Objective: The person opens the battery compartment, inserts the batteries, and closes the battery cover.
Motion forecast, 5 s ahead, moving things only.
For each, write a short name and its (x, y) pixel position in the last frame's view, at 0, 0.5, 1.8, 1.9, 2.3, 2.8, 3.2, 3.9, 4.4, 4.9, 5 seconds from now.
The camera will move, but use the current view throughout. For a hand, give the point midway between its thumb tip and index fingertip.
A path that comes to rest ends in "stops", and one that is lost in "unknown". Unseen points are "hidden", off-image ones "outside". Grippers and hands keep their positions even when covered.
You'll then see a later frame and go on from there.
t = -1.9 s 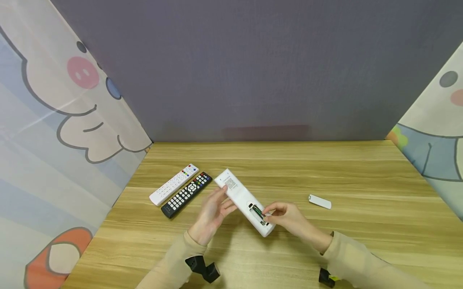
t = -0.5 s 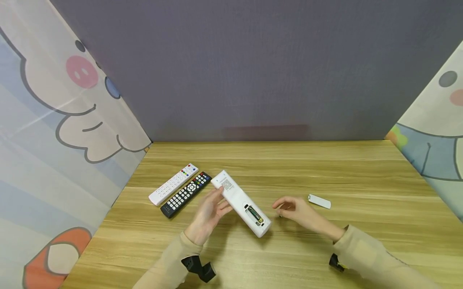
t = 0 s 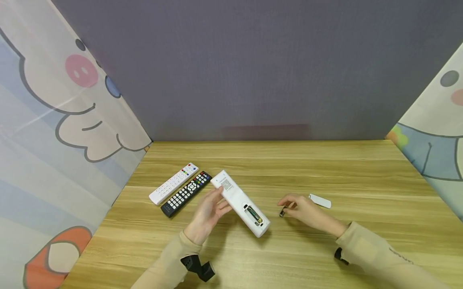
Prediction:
black battery: (283, 212) (283, 212) (285, 211) (285, 211) (284, 209) (282, 207) (279, 205) (273, 208) (270, 209) (266, 211) (265, 211)
right hand: (283, 212) (286, 214) (287, 217) (287, 217) (288, 215) (285, 214) (282, 211) (277, 214) (273, 211) (268, 209) (267, 209)

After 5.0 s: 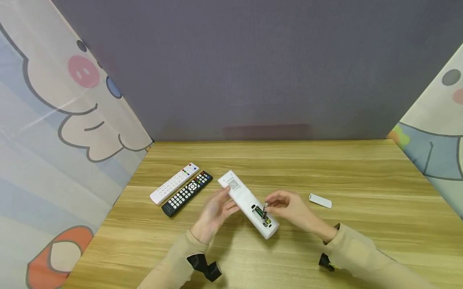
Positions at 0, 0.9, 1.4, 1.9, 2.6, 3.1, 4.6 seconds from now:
black battery: (265, 211) (263, 214) (263, 216) (261, 217) (261, 219) (259, 220) (256, 219)
right hand: (266, 209) (261, 215) (261, 222) (262, 230) (261, 231) (262, 232) (285, 221)

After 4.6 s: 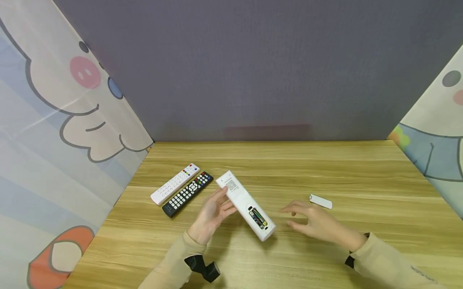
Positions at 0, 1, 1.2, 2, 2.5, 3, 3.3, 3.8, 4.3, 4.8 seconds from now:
white battery cover: (321, 201) (321, 201) (321, 201) (319, 200) (318, 200) (316, 200) (312, 200) (303, 201) (292, 203) (281, 204)
right hand: (286, 222) (314, 203) (315, 201) (317, 202) (317, 203) (315, 204) (311, 203) (303, 202) (291, 202) (281, 204)

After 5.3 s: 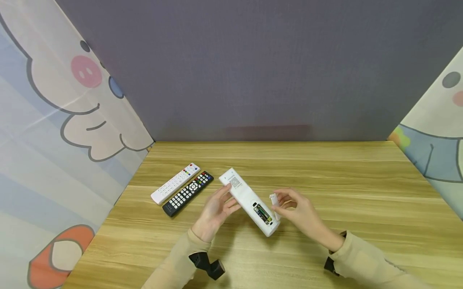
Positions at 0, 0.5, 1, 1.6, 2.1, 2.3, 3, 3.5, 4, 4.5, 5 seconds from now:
white battery cover: (276, 205) (271, 207) (268, 209) (266, 209) (265, 211) stops
right hand: (274, 204) (269, 207) (266, 211) (265, 213) (262, 215) (261, 215) (260, 224) (261, 224) stops

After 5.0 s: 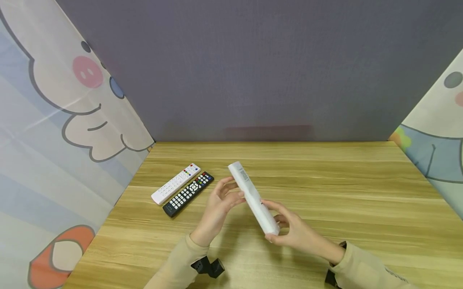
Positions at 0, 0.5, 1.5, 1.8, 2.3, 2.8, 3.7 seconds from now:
white remote control with QR label: (254, 199) (253, 200) (250, 204) (244, 203) (232, 208) (222, 210) (210, 208)
left hand: (238, 188) (240, 187) (244, 190) (243, 192) (237, 200) (229, 203) (218, 205)
right hand: (265, 223) (263, 224) (263, 227) (274, 229) (292, 221) (303, 217) (308, 215)

